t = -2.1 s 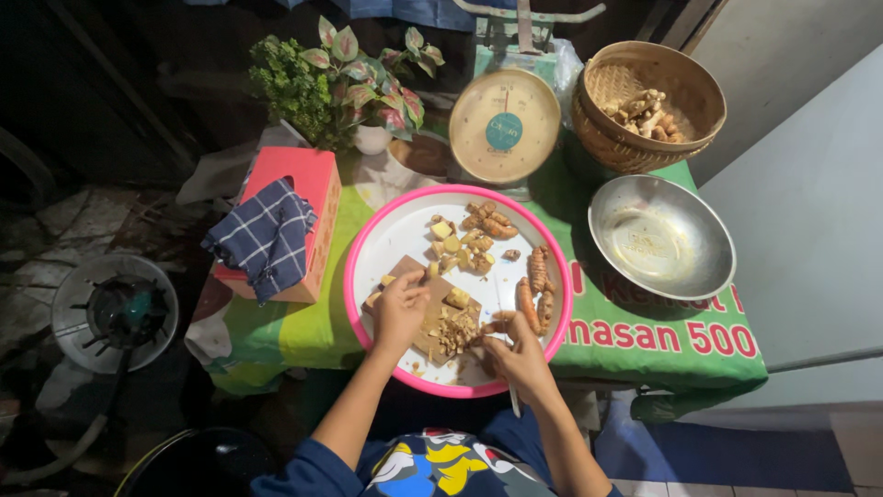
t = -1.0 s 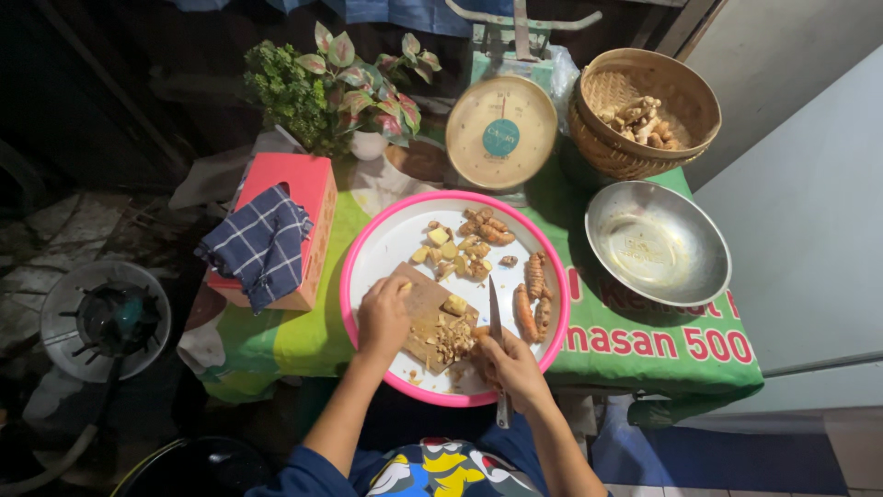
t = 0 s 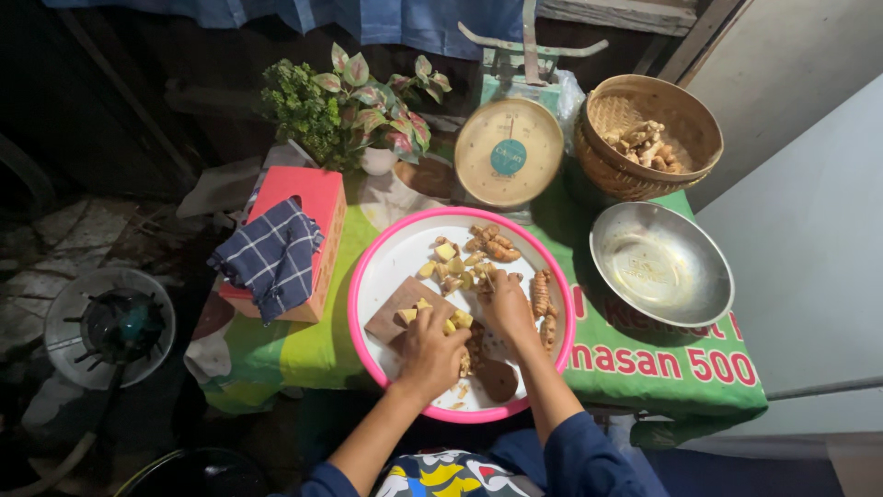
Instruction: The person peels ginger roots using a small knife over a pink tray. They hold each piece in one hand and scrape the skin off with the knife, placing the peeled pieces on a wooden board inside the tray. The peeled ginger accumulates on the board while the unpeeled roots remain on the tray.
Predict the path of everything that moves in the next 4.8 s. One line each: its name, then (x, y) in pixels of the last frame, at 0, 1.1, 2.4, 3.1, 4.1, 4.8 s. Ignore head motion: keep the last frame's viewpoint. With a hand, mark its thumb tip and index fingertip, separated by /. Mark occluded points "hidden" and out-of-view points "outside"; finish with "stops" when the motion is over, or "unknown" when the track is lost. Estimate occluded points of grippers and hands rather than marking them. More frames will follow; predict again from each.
small knife: hidden (480, 331) (467, 343) (469, 333) (466, 348) (468, 348)
left hand: (460, 352)/(466, 336) (447, 324)/(454, 312) (456, 334)/(463, 314) (460, 336)/(463, 320) (453, 329)/(456, 304) (457, 331)/(460, 312)
right hand: (482, 295)/(491, 273) (494, 367)/(488, 327) (469, 370)/(469, 337) (472, 365)/(473, 331) (470, 377)/(467, 333) (471, 374)/(475, 330)

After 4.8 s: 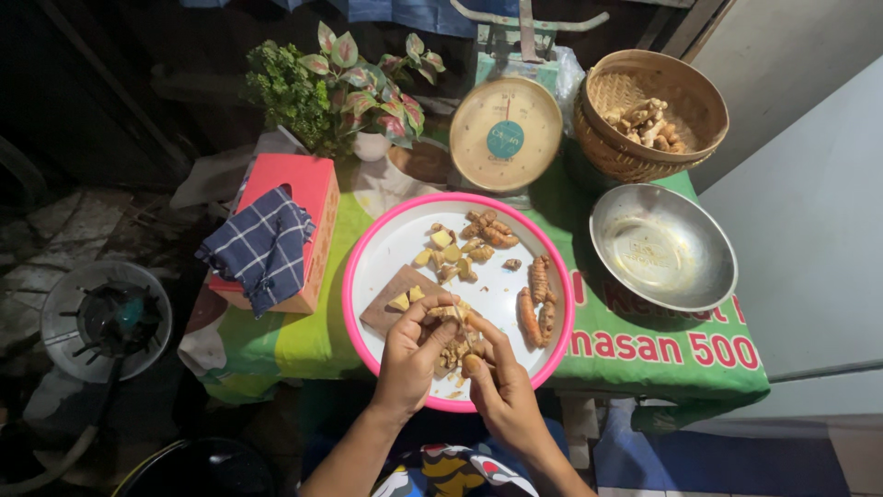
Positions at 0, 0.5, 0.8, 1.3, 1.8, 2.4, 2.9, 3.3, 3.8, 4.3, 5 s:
small knife: (466, 338) (483, 328) (488, 335) (467, 344) (466, 340) (480, 330) (474, 341) (466, 343) (464, 339) (476, 342) (468, 344)
left hand: (454, 322)/(456, 302) (463, 324)/(467, 305) (455, 321)/(456, 294) (452, 324)/(453, 297) (452, 330)/(454, 303) (465, 337)/(464, 315) (454, 326)/(455, 301) stops
right hand: (469, 365)/(472, 320) (488, 342)/(481, 315) (493, 343)/(483, 308) (471, 371)/(469, 323) (468, 366)/(467, 325) (479, 344)/(482, 316) (472, 363)/(480, 318) (466, 369)/(470, 319) (467, 362)/(471, 317) stops

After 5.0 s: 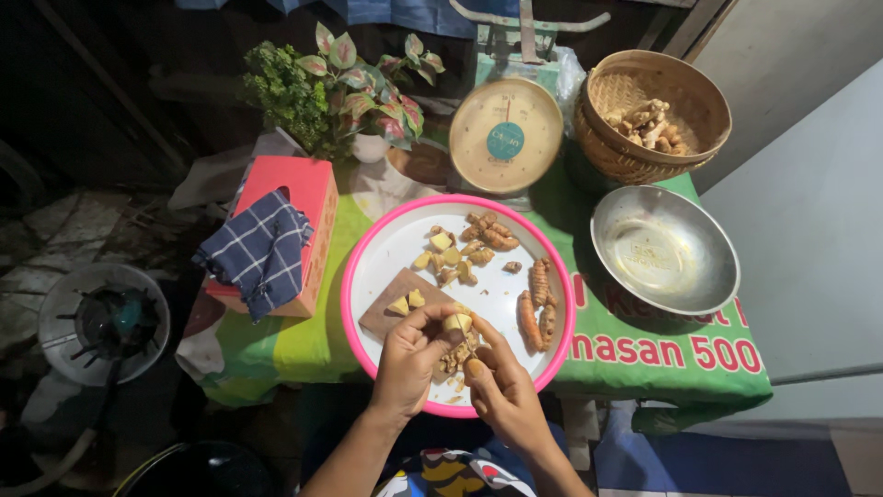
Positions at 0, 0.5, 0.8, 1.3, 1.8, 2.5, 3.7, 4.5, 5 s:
small knife: (468, 345) (468, 334) (487, 336) (478, 338) (464, 343) (463, 334) (488, 330) (461, 338) (463, 337)
right hand: (472, 366)/(473, 318) (471, 359)/(476, 325) (487, 340)/(474, 323) (479, 357)/(480, 315) (466, 366)/(467, 322) (467, 358)/(469, 325) (493, 343)/(479, 338) (464, 363)/(466, 323) (466, 362)/(469, 324)

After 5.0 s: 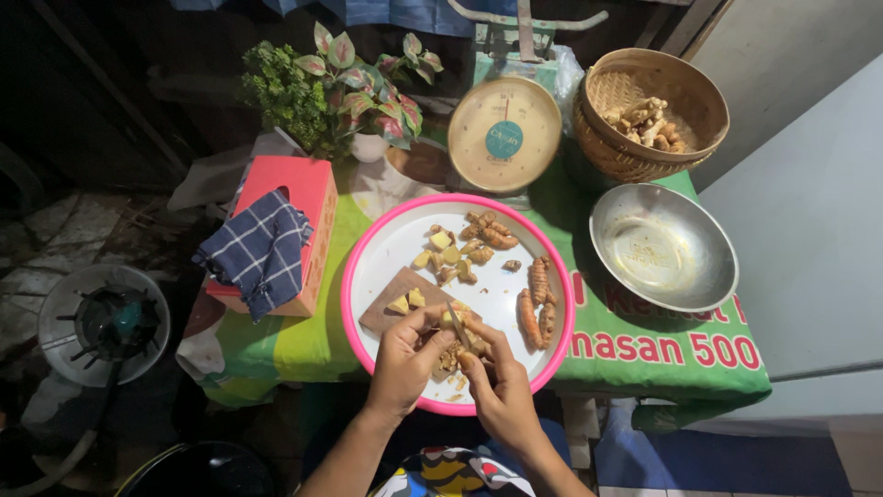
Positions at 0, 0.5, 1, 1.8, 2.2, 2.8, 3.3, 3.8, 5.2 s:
knobby ginger piece: (451, 319) (454, 328) (461, 335) (445, 313) (445, 314) (448, 322) (448, 324) (453, 328) (456, 322)
right hand: (465, 360)/(468, 323) (467, 355)/(470, 325) (483, 343)/(477, 324) (460, 362)/(464, 315) (460, 362)/(462, 315) (464, 349)/(463, 319) (464, 348)/(463, 321) (489, 337)/(486, 339) (473, 343)/(472, 315)

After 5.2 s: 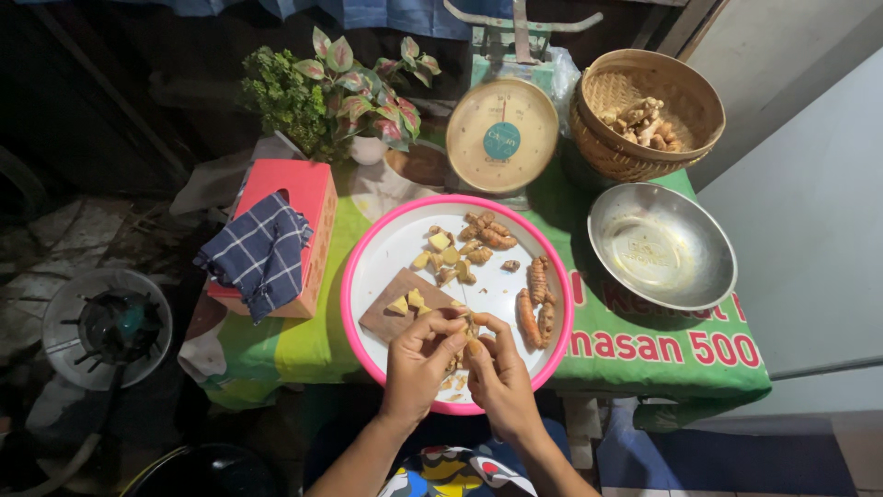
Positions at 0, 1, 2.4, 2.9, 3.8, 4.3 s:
small knife: (470, 331) (462, 335) (457, 335) (451, 337) (458, 343) (467, 346)
left hand: (459, 338)/(460, 329) (448, 330)/(445, 315) (441, 337)/(444, 307) (436, 336)/(447, 305) (436, 342)/(450, 313) (440, 343)/(450, 319)
right hand: (474, 344)/(473, 316) (464, 360)/(469, 314) (463, 362)/(467, 318) (458, 363)/(460, 321) (463, 365)/(459, 321) (468, 363)/(461, 334)

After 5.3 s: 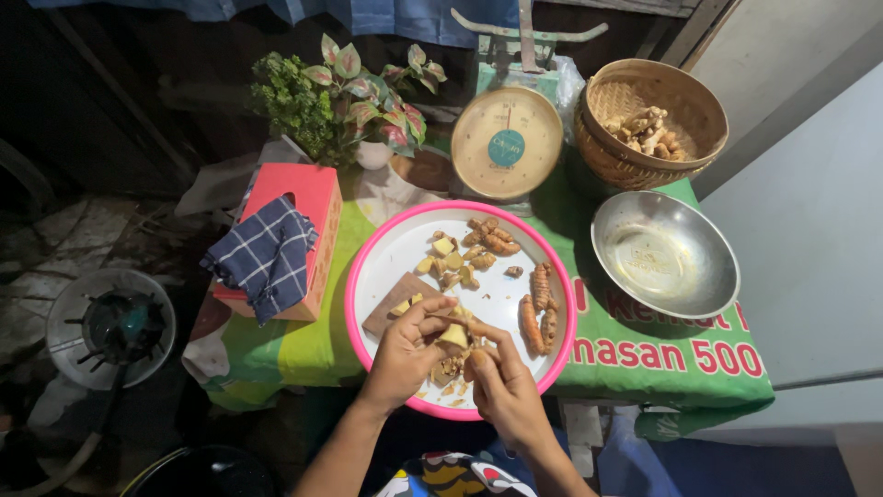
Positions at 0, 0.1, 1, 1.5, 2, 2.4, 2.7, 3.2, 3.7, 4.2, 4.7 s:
left hand: (455, 345)/(455, 307) (454, 336)/(458, 312) (446, 337)/(452, 310) (450, 343)/(451, 315) (449, 338)/(452, 315) (441, 327)/(449, 314) (446, 333)/(447, 312) stops
right hand: (477, 354)/(468, 325) (494, 349)/(482, 327) (468, 369)/(466, 330) (466, 366)/(464, 331) (479, 352)/(473, 331) (486, 349)/(486, 313) (469, 364)/(469, 324) (474, 352)/(471, 324) (485, 344)/(480, 332) (470, 361)/(470, 332) (498, 339)/(482, 334)

